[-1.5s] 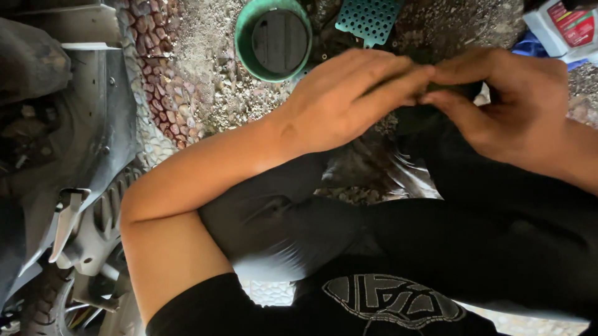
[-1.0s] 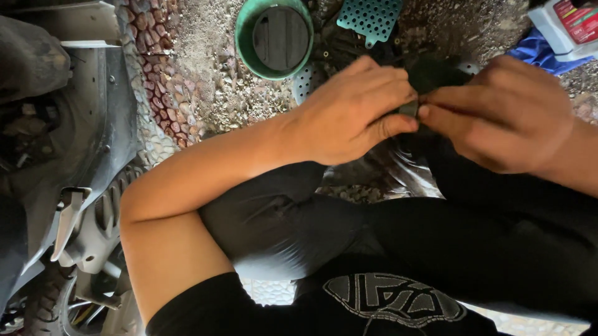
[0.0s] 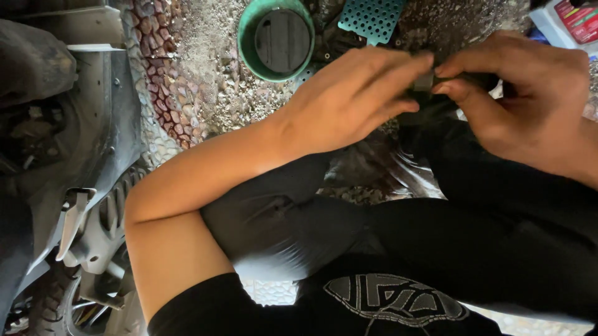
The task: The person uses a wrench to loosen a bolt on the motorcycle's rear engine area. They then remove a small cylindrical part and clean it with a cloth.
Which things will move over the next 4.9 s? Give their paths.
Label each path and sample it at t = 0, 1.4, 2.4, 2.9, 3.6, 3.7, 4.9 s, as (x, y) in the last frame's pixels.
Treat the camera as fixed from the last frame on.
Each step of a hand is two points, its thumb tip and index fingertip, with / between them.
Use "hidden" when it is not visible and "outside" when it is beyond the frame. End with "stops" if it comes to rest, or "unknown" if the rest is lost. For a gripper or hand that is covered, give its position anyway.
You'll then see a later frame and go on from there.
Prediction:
small cylindrical metal roller: (423, 81) hidden (414, 68) (422, 79) (423, 82) (423, 81) hidden
dark green cloth: (444, 98) (436, 72) (450, 52) (454, 68) (458, 70) (458, 70) (424, 62)
left hand: (413, 112)/(421, 57) (406, 90)/(411, 83) (392, 67)/(420, 60) (398, 92)/(409, 65) (406, 106)/(410, 73) (411, 105)/(410, 65) (412, 100)/(406, 35)
right hand: (446, 84)/(449, 73) (461, 93)/(444, 91) (474, 67)/(493, 38) (461, 69)/(470, 51) (457, 74)/(468, 56) (451, 73)/(464, 51) (444, 85)/(430, 75)

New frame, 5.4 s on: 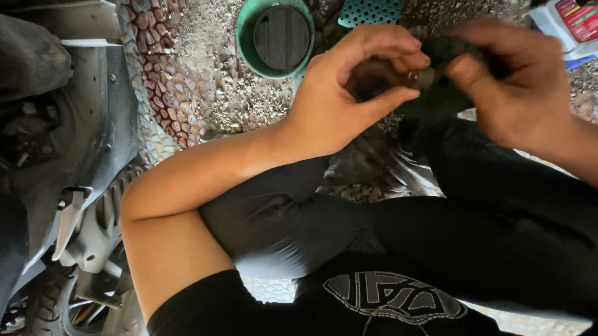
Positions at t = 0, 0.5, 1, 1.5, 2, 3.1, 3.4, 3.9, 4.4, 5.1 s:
dark green cloth: (447, 75) (422, 116) (413, 112) (409, 127) (414, 98) (496, 58) (493, 62) (470, 68) (438, 94) (423, 83)
left hand: (409, 94)/(414, 44) (413, 104)/(418, 73) (410, 96)/(414, 79) (406, 95)/(409, 81) (409, 78)/(417, 51) outside outside outside (441, 66)/(437, 49) (414, 57)/(412, 51)
right hand: (456, 65)/(456, 48) (425, 93)/(418, 78) (420, 86)/(423, 94) (417, 91)/(414, 90) (414, 77)/(414, 64) outside/(511, 3) outside/(522, 3) (540, 4)/(491, 28) (455, 52)/(453, 62) (420, 52)/(428, 46)

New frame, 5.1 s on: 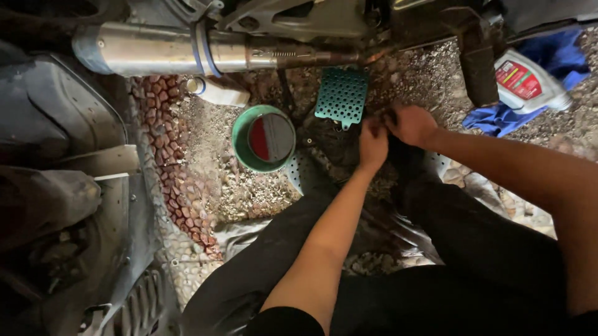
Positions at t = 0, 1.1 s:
dark green cloth: (396, 145) (397, 159)
left hand: (383, 124)/(380, 118) (376, 114)/(380, 110)
right hand: (385, 120)/(393, 113) (403, 150)/(398, 148)

